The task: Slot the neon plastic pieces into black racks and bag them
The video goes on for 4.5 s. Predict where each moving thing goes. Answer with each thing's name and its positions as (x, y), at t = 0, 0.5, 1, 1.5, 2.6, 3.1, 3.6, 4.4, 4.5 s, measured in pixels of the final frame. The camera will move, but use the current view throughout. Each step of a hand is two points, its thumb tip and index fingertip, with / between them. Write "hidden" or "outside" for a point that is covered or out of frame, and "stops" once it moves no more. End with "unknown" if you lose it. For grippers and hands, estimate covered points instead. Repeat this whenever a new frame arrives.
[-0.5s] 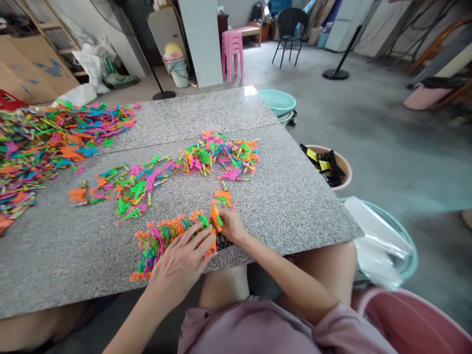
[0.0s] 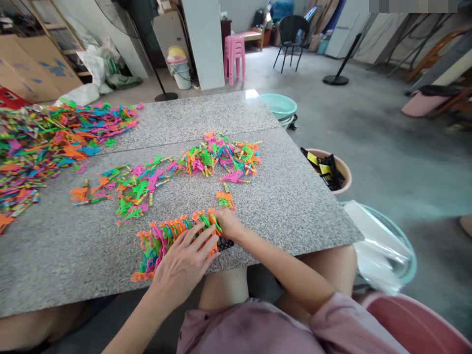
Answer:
orange and green plastic piece bunch: (226, 200) (225, 202) (228, 227) hidden hidden hidden hidden hidden hidden
pink plastic piece bunch: (235, 177) (235, 177) (235, 177) (235, 177) (219, 220) hidden hidden hidden hidden
blue and green plastic piece bunch: hidden hidden hidden hidden (237, 169) (237, 169) (244, 175) (224, 240) (224, 236)
left hand: (215, 251)/(218, 238) (217, 251)/(219, 240) (218, 247)/(221, 228) (221, 245)/(220, 234) (216, 251)/(218, 239) (215, 248)/(218, 239) (215, 250)/(218, 240) (215, 250)/(220, 236) (215, 250)/(219, 236)
right hand: (210, 226)/(211, 229) (226, 193)/(224, 195) (223, 247)/(221, 245) (224, 239)/(220, 235) (215, 227)/(212, 222) unknown

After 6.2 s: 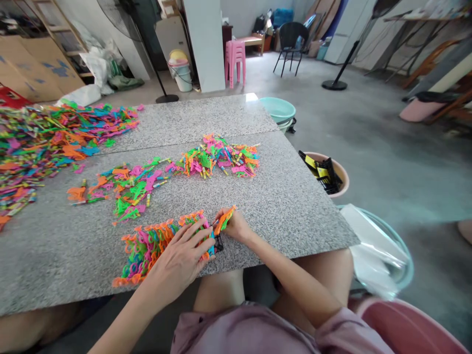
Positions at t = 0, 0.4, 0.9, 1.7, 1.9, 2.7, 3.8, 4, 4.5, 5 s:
black rack filled with neon pieces: (167, 246) (162, 244) (158, 241) (159, 241) (158, 244) (160, 244) (164, 250) (164, 248) (156, 247) (158, 249)
pink and green plastic piece bunch: hidden hidden (239, 170) (239, 170) (238, 169) hidden (222, 245) (220, 245) (216, 237) hidden
left hand: (210, 253)/(217, 246) (211, 253)/(216, 246) (211, 253)/(218, 244) (214, 252)/(219, 247) (213, 251)/(218, 247) (215, 250)/(219, 245) (218, 251)/(226, 230) (216, 248)/(222, 236) (214, 238)/(215, 227) (214, 253)/(221, 237)
right hand: (217, 229)/(217, 224) (215, 225)/(211, 219) (215, 227)/(210, 225) (228, 199)/(223, 189) (248, 178)/(244, 174) unknown

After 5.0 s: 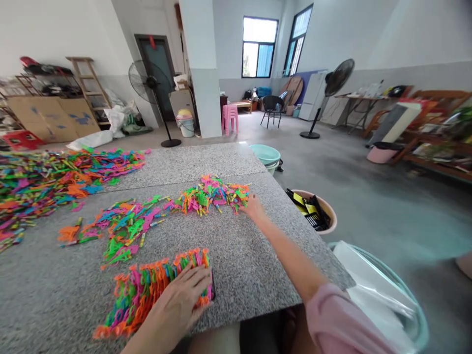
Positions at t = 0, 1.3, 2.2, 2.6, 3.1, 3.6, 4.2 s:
black rack filled with neon pieces: (159, 289) (174, 284) (202, 284) (231, 277) stops
green and orange plastic piece bunch: (243, 200) (217, 263) hidden hidden hidden hidden hidden
clear plastic bag: hidden hidden hidden hidden (368, 289) (367, 286) (384, 314)
left hand: (208, 300)/(216, 281) (210, 305)/(220, 286) (216, 317)/(234, 303) (212, 305)/(227, 283) (192, 305)/(201, 286) (195, 307)/(207, 293) (201, 320)/(213, 304)
right hand: (242, 210)/(246, 200) (214, 270)/(212, 266) (240, 278)/(238, 276) (312, 303)/(312, 285) (374, 327)/(365, 317) (366, 313)/(364, 313) (377, 304)/(389, 315)

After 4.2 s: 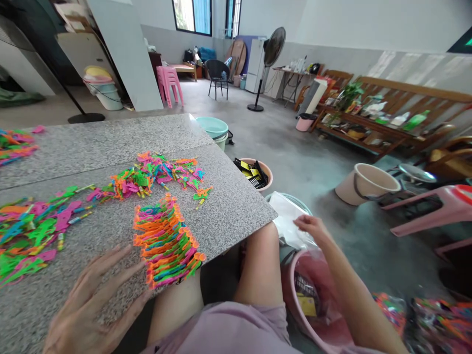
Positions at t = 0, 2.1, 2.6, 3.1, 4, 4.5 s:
black rack filled with neon pieces: (167, 241) (192, 282) (196, 301) (202, 298) (195, 289) (204, 288)
clear plastic bag: (291, 228) (166, 222) (169, 226) (181, 257) (175, 252) (191, 273)
left hand: (139, 283)/(145, 264) (155, 249)/(155, 244) (148, 260)/(148, 266) (164, 297)/(164, 301) (148, 323)/(152, 316) outside

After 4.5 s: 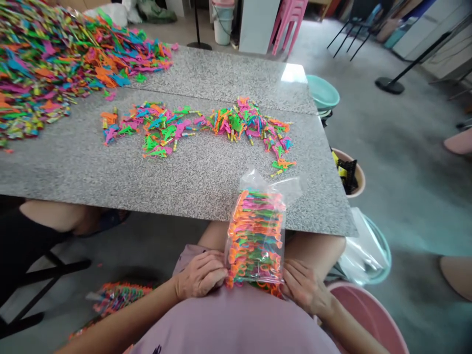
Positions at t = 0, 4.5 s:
left hand: (221, 278)/(228, 277) (305, 235)/(309, 206)
right hand: (281, 280)/(275, 278) (453, 352)/(424, 348)

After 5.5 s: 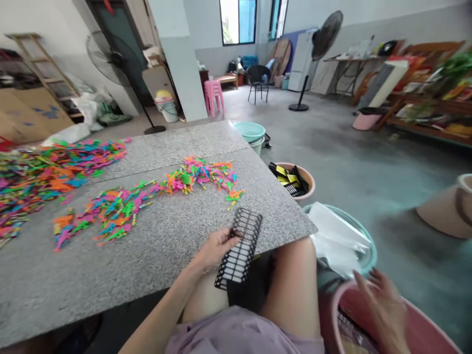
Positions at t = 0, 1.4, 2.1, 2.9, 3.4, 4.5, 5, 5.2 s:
black slotted rack: (240, 247) (221, 234) (221, 234) (221, 234) (221, 234) (219, 229) stops
orange and green plastic piece bunch: (235, 197) (235, 197) (235, 197) (235, 197) (235, 197) (209, 224) (196, 239) (192, 238)
small heap of neon plastic pieces: (114, 211) (117, 213) (175, 211) (167, 210) (163, 200) stops
green and blue plastic piece: hidden hidden (113, 180) (139, 193) (134, 201) stops
left hand: (244, 240)/(244, 238) (100, 214)/(92, 214) (129, 184)/(128, 187) (142, 201)/(139, 198) (196, 229)/(172, 212) (240, 265)/(229, 238) (234, 262)/(229, 238) (233, 261)/(229, 238)

